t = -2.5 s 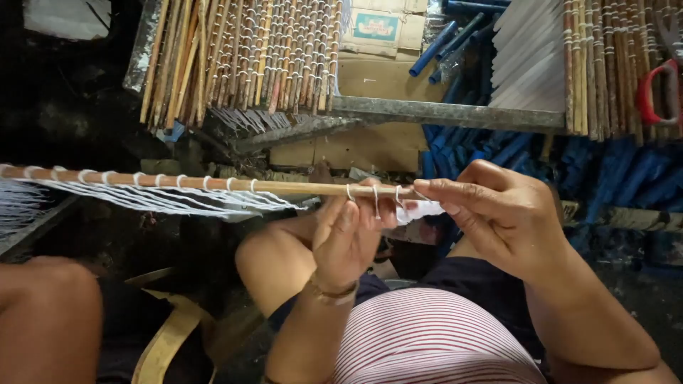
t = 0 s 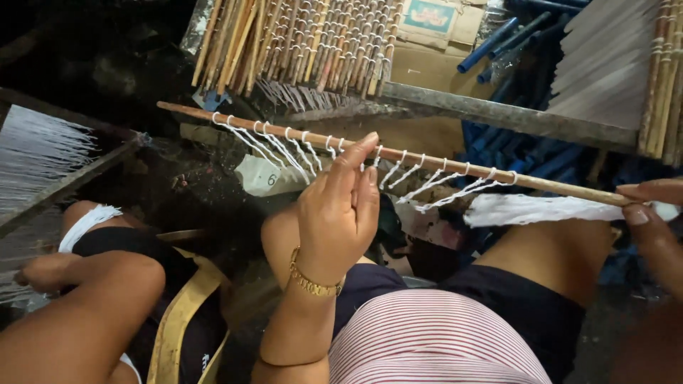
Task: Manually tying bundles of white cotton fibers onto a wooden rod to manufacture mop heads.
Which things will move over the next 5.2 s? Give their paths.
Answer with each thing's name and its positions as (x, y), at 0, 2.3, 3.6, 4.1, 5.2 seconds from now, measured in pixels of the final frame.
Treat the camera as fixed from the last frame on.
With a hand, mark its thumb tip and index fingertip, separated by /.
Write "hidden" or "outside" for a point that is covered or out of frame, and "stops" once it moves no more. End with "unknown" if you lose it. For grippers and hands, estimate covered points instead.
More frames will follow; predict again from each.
wooden rod with many white strings: (400, 156) (383, 132) (313, 143) (317, 134) (308, 168)
bundle of white cotton strings: (555, 209) (542, 208) (505, 209) (503, 208) (526, 227)
left hand: (373, 173)/(373, 140) (448, 218)/(463, 212) (497, 207)/(502, 201) (491, 213)/(470, 220) (407, 186)/(422, 203)
right hand: (635, 203)/(626, 189) (629, 189)/(601, 180) (530, 203)/(519, 186) (532, 201)/(522, 184) (628, 253)/(619, 235)

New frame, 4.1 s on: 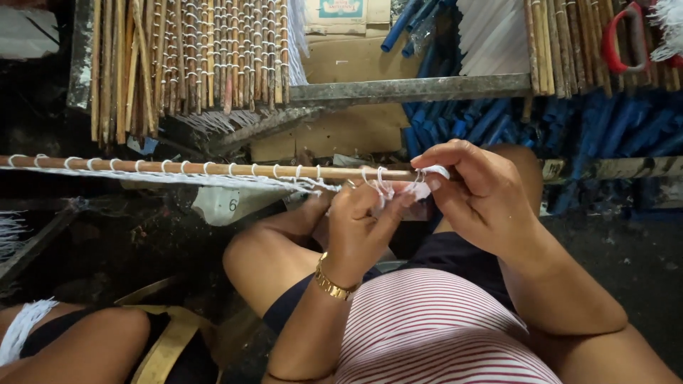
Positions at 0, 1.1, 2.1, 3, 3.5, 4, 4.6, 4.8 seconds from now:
wooden rod with many white strings: (208, 169) (212, 201) (201, 322) (198, 167) outside outside outside outside
bundle of white cotton strings: (423, 185) (467, 188) (542, 209) stops
left hand: (405, 195)/(391, 206) (316, 193)/(338, 204) (453, 217)/(460, 196) (366, 178)/(390, 211) (376, 160)/(386, 179) (376, 179)/(380, 189) stops
right hand: (433, 175)/(419, 161) (553, 190)/(542, 175) (478, 219)/(457, 195) (478, 165)/(455, 151) outside unknown

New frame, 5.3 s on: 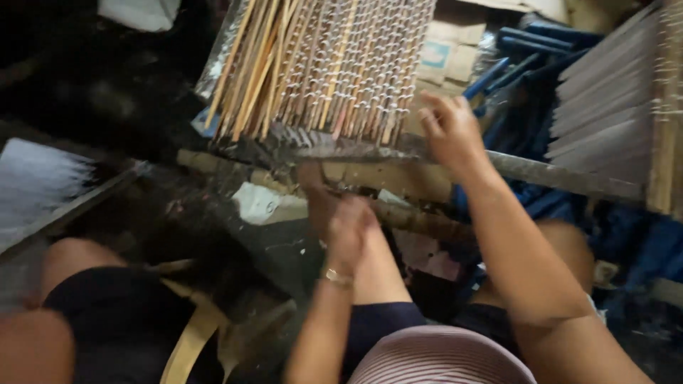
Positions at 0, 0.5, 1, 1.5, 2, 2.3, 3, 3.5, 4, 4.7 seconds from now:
light wooden rod: (277, 53) (277, 53) (283, 8) (557, 281) (587, 259) (604, 247) (544, 253) (549, 262) (551, 260) (552, 271)
bundle of white cotton strings: (644, 337) (644, 337) (644, 337) (644, 337) (479, 268) (566, 256) (452, 221) (458, 224) (486, 230) (476, 269)
left hand: (369, 200)/(375, 208) (248, 125)/(270, 126) (288, 139)/(291, 134) (522, 317)/(526, 317) (540, 307)/(537, 266) (538, 266)/(536, 247) (418, 218)/(420, 193) (442, 230)/(437, 206) (462, 235)/(451, 200) (449, 235)/(455, 222)
right hand: (421, 112)/(421, 95) (447, 97)/(441, 89) (455, 101)/(447, 91) (678, 263)/(657, 197) outside outside (662, 322)/(650, 294) (656, 319)/(646, 295) (651, 312)/(639, 289) (635, 307)/(621, 287)

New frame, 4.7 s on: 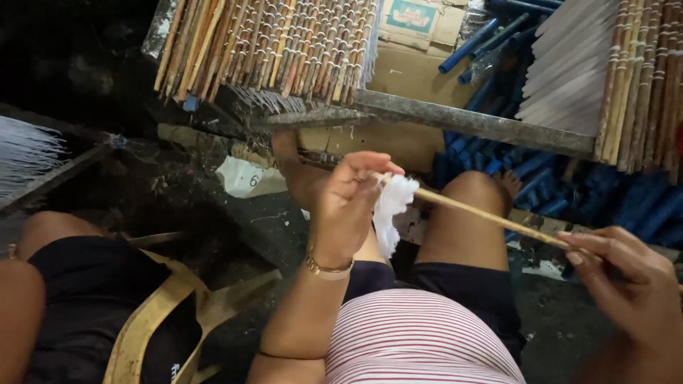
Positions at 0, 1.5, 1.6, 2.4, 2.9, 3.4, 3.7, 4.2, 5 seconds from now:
light wooden rod: (486, 215) (418, 174) (412, 170) (402, 166) (400, 166) (393, 170) (413, 168) (406, 170) (431, 178)
bundle of white cotton strings: (392, 208) (458, 212) (453, 213) (481, 216) (478, 216) (484, 211) (464, 205) (477, 209) (465, 208)
left hand: (378, 181)/(388, 168) (419, 196)/(428, 189) (414, 194)/(426, 177) (467, 214)/(473, 206) (464, 214)/(471, 206) (472, 213)/(474, 204) (435, 195)/(433, 178) (459, 208)/(467, 199) (445, 205)/(453, 200)
right hand: (573, 252)/(562, 233) (495, 209)/(494, 199) (493, 208)/(488, 198) (502, 209)/(493, 195) (499, 203)/(488, 191) (487, 209)/(479, 193) (495, 204)/(486, 191) (485, 208)/(482, 193) (480, 200)/(496, 204)

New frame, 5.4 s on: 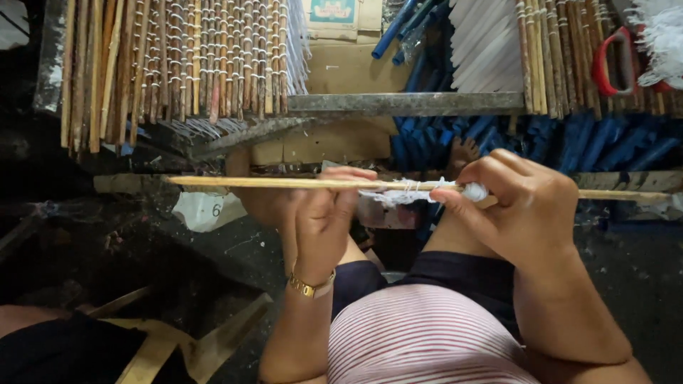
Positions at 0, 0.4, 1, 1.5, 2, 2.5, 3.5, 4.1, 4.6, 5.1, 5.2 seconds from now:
light wooden rod: (422, 187) (399, 181) (375, 180) (413, 173) (438, 86) (435, 152) (316, 181) (299, 180) (291, 191) (287, 199) (284, 196)
bundle of white cotton strings: (422, 194) (420, 198) (406, 203) (414, 194) (467, 148) (447, 175) (417, 203) (390, 207) (401, 209) (398, 206) (408, 203)
left hand: (357, 191)/(371, 183) (368, 194)/(357, 185) (311, 178)/(329, 187) (252, 184)/(271, 191) (263, 176)/(291, 197) (390, 180)/(397, 165) (389, 210)/(387, 207) (334, 198)/(345, 182) (403, 215)/(400, 198) (370, 202)/(383, 199) (379, 209)/(386, 205)
right hand: (433, 188)/(463, 185) (451, 183)/(446, 173) (417, 186)/(419, 180) (454, 172)/(453, 166) (544, 116)/(544, 113) (471, 163)/(468, 151) (436, 191)/(431, 187) (408, 194)/(427, 186) (422, 187)/(414, 187) (419, 199)/(405, 190) (404, 206)/(407, 190)

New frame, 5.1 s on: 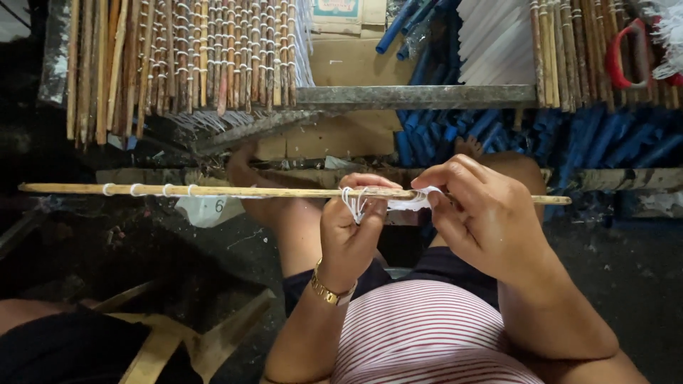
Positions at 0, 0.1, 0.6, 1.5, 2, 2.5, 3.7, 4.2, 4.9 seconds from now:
light wooden rod: (297, 193) (294, 190) (327, 180) (352, 180) (397, 157) (451, 54) (251, 179) (242, 179) (240, 174)
bundle of white cotton strings: (411, 201) (421, 197) (398, 201) (402, 212) (432, 184) (518, 139) (417, 205) (407, 204) (402, 207)
left hand: (381, 197)/(394, 193) (390, 204)/(397, 200) (353, 201)/(362, 197) (256, 195)/(276, 205) (260, 184)/(278, 200) (310, 182)/(323, 186) (391, 210)/(394, 199) (390, 208)/(394, 201) (353, 198)/(362, 193)
right hand: (432, 193)/(418, 184) (417, 200)/(420, 185) (423, 192)/(433, 176) (435, 192)/(436, 183) (474, 169)/(478, 158) (579, 105)/(575, 106) (448, 192)/(428, 185) (420, 194)/(438, 188) (417, 194)/(445, 188)

